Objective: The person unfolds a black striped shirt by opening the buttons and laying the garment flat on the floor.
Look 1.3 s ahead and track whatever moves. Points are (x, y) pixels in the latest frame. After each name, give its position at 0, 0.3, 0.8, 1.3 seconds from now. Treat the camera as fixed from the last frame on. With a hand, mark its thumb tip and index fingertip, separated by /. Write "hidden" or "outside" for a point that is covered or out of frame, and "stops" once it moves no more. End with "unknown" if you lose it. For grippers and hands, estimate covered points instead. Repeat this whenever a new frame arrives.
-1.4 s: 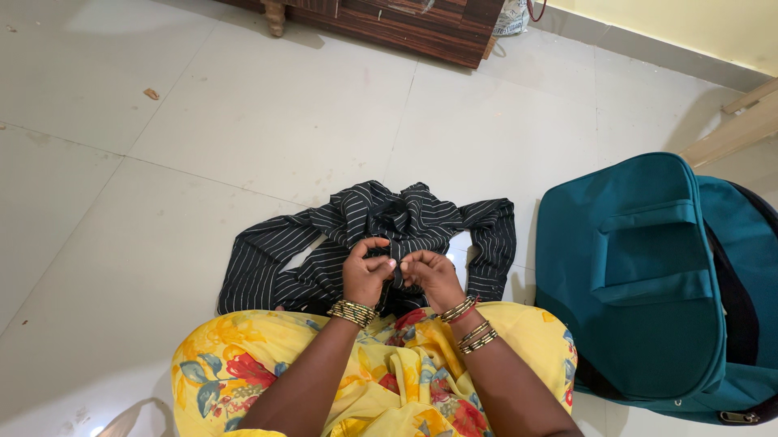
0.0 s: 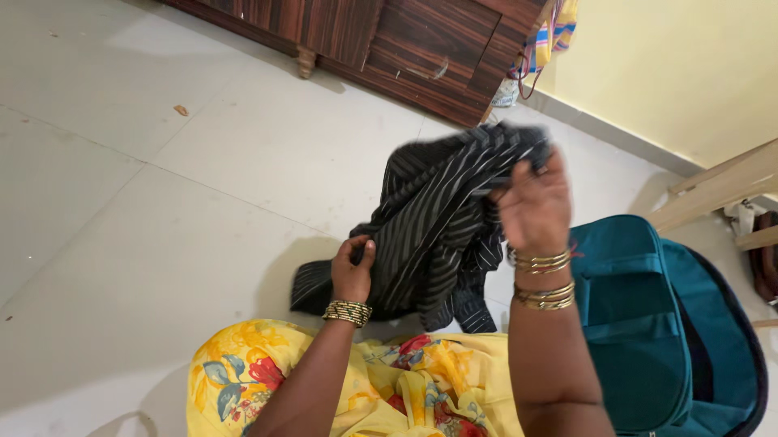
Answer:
black striped shirt: (435, 225) (463, 181) (412, 247) (412, 247)
left hand: (371, 243)/(366, 239) (393, 246)/(382, 238) (364, 231)/(363, 235) (333, 231)/(333, 229)
right hand: (520, 163)/(529, 142) (618, 100)/(627, 86) (540, 124)/(565, 102) (424, 240)/(454, 213)

